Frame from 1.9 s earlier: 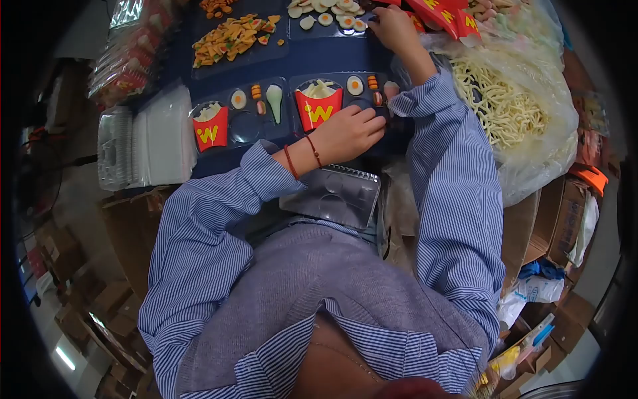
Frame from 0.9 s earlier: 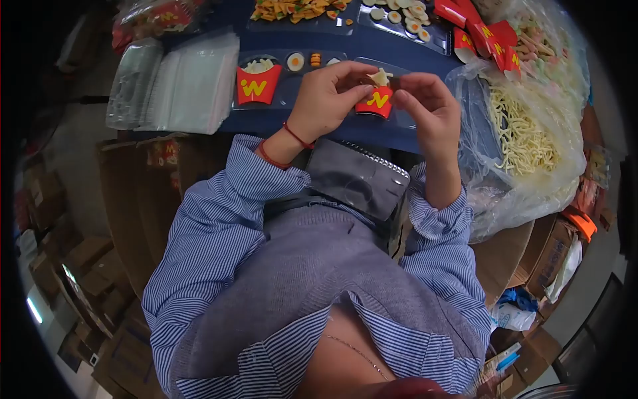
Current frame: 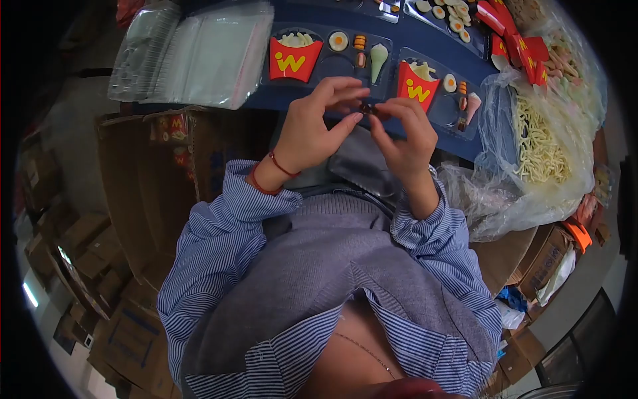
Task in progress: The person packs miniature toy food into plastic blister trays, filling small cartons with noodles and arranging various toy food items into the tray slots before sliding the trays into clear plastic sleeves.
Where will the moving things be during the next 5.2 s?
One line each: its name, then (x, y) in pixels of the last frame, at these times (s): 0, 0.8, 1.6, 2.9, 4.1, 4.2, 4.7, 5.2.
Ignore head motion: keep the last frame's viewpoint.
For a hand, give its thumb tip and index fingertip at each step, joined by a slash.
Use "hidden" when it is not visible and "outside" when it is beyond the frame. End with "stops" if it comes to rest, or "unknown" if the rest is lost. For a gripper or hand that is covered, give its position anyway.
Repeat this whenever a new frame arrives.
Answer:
tiny toy cola bottle: (366, 108) (365, 82) (360, 87) stops
toy pizza slice: hidden hidden (375, 9) (339, 85) (335, 84) stops
left hand: (356, 116)/(357, 89) (345, 100)/(359, 84) outside (317, 93)/(326, 82) (318, 68)/(325, 61) (316, 77)/(323, 69) (308, 91)/(320, 79) (328, 27)/(335, 18)
right hand: (370, 119)/(378, 104) (380, 82)/(380, 75) (378, 12)/(377, 4) (345, 74)/(345, 70) (347, 82)/(349, 75) (349, 88)/(348, 79) (356, 86)/(351, 80) outside

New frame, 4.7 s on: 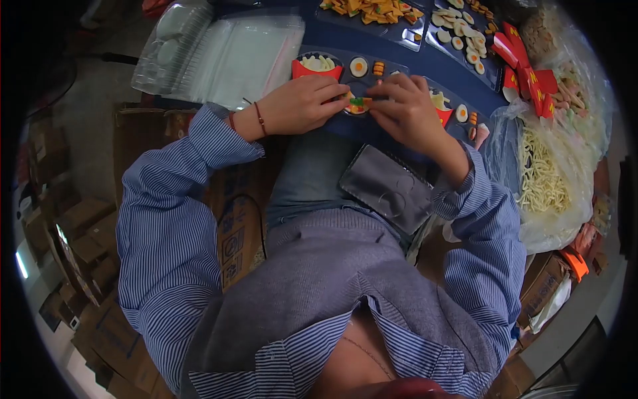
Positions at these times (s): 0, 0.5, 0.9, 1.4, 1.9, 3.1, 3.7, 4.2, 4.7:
toy pizza slice: hidden hidden hidden (395, 14) (364, 92) stops
toy pizza slice: hidden hidden hidden hidden hidden hidden (428, 66) (456, 146) (460, 157)
left hand: (331, 110)/(344, 100) (356, 51)/(363, 42) (374, 11)/(372, 5) (373, 10)/(369, 4) (350, 87)/(350, 79) (347, 48)/(351, 40) (344, 20)/(346, 15) (328, 14)/(334, 11) (459, 165)/(456, 158)
right hand: (376, 111)/(373, 104) (379, 17)/(381, 11) (380, 14)/(380, 8) (395, 20)/(402, 19) (370, 96)/(371, 86) (376, 25)/(372, 22) (439, 69)/(430, 67) (458, 154)/(462, 151) (462, 167)/(464, 159)

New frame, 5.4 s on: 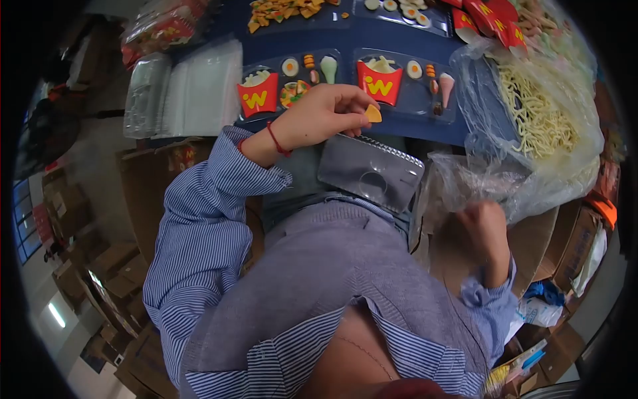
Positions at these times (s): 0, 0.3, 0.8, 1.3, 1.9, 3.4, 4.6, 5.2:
toy pizza slice: (373, 114) (394, 135) (411, 97) (411, 101) (410, 105) stops
toy pizza slice: hidden hidden hidden hidden hidden outside (497, 130) (424, 102)
toy pizza slice: hidden hidden hidden hidden hidden (319, 8) hidden (411, 90)
left hand: (367, 119)/(374, 112) (387, 142)/(382, 128) (255, 23)/(252, 17) (412, 106)/(418, 102) (391, 118)/(408, 106) (311, 10)/(315, 9) (454, 197)/(460, 192) (410, 79)/(408, 78)
right hand: (466, 202)/(466, 199) (402, 134)/(399, 109) (413, 87)/(413, 79) (425, 115)/(422, 103) (423, 128)/(416, 111) outside (500, 132)/(494, 123) (426, 109)/(425, 97)

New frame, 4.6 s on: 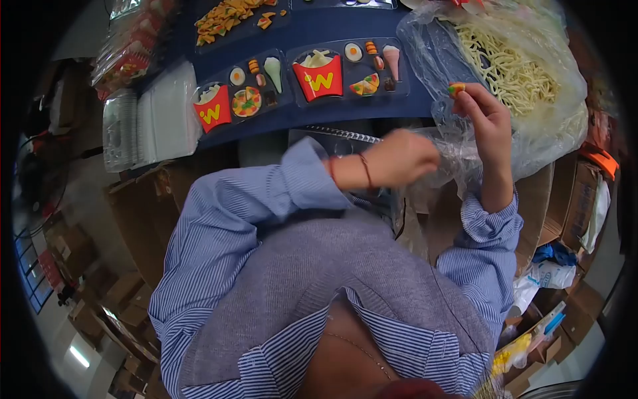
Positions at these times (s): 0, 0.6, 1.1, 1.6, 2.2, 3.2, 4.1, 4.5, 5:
toy pizza slice: (456, 89) (371, 79) stops
toy pizza slice: hidden hidden hidden hidden (340, 15) (365, 71) stops
toy pizza slice: hidden hidden hidden hidden (262, 13) (360, 73) (356, 67) stops
stack of clear plastic lids: (339, 150) (339, 150) (339, 150) (339, 150) (339, 150) (339, 150) (323, 169) (302, 184) (308, 183)
left hand: (426, 171)/(432, 165) (352, 59)/(350, 59) (347, 103)/(358, 81) (310, 67)/(306, 58) (262, 11)/(257, 9) (352, 90)/(354, 75) (348, 105)/(355, 77) (289, 167)/(286, 147) (343, 114)/(345, 89)
right hand: (460, 91)/(452, 83) (376, 86)/(373, 73) (386, 90)/(377, 77) (281, 10)/(273, 5) (343, 13)/(331, 10) (376, 80)/(372, 66) (346, 160)/(353, 142) (305, 167)/(309, 153) (359, 80)/(355, 72)

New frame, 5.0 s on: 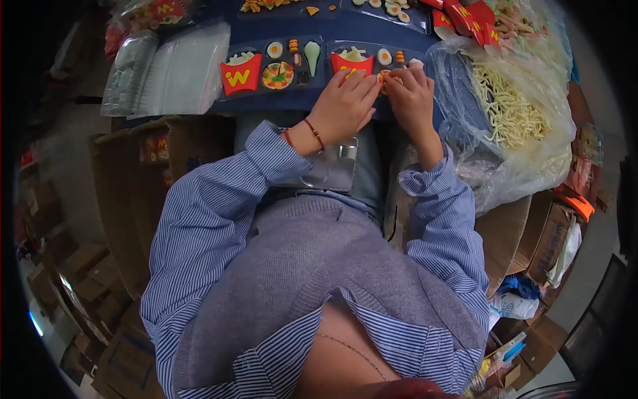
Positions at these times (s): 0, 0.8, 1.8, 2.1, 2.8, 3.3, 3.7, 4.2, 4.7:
blister tray of toy food with pink ice cream: (377, 69) (377, 69) (377, 69) (377, 69) (377, 69) (377, 69) (377, 69) (391, 51) (390, 48)
clear plastic tray lid: hidden hidden (303, 152) (372, 71) (376, 70) (376, 70) (376, 70) (391, 51) (390, 48)
clear plastic tray lid: hidden hidden hidden hidden hidden hidden (294, 152) (266, 73) (267, 66)
stack of clear plastic lids: (321, 168) (304, 165) (300, 165) (313, 160) (313, 160) (299, 165) (300, 165) (303, 153) (303, 153)
left hand: (369, 110)/(378, 88) (295, 148)/(296, 128) (281, 148)/(272, 149) (309, 105)/(304, 87) (316, 125)/(311, 95) (286, 148)/(286, 131) (282, 165)/(270, 159) (231, 68)/(221, 66) (204, 71)/(195, 68)
right hand: (388, 85)/(387, 77) (306, 161)/(310, 127) (306, 173)/(314, 162) (374, 46)/(383, 43) (328, 142)/(329, 126) (299, 164)/(300, 133) (304, 164)/(306, 154) (360, 73)/(358, 29) (270, 94)/(244, 52)

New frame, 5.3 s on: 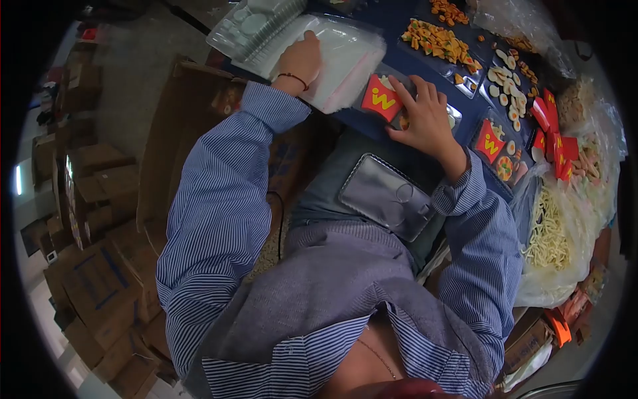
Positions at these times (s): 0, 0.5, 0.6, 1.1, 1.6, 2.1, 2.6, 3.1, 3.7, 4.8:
blister tray of toy food with green ice cream: (409, 108) (411, 106) (409, 106) (376, 86) (407, 107) (404, 114) (400, 111) (367, 69) (365, 71) (386, 101)
clear plastic tray lid: (409, 108) (413, 107) (411, 107) (374, 86) (406, 107) (407, 115) (400, 111) (365, 68) (365, 71) (383, 106)
clear plastic sleeve: (334, 62) (336, 61) (335, 61) (329, 60) (332, 61) (336, 60) (332, 62) (320, 59) (340, 60) (378, 120)
left hand: (317, 48)/(305, 46) (313, 56)/(303, 61) (312, 60)/(302, 60) (321, 63)/(312, 57) (317, 60)/(307, 58) (326, 73)/(319, 66) (324, 68)/(313, 59) (307, 76)/(303, 69) (377, 63)/(363, 60) (346, 153)/(345, 164)
right hand: (391, 127)/(392, 77) (394, 126)/(399, 76) (393, 127)/(396, 77) (363, 108)/(345, 60) (395, 129)/(385, 78) (394, 135)/(384, 86) (388, 130)/(376, 81) (352, 88)/(345, 45) (396, 95)/(406, 83) (358, 165)/(358, 157)

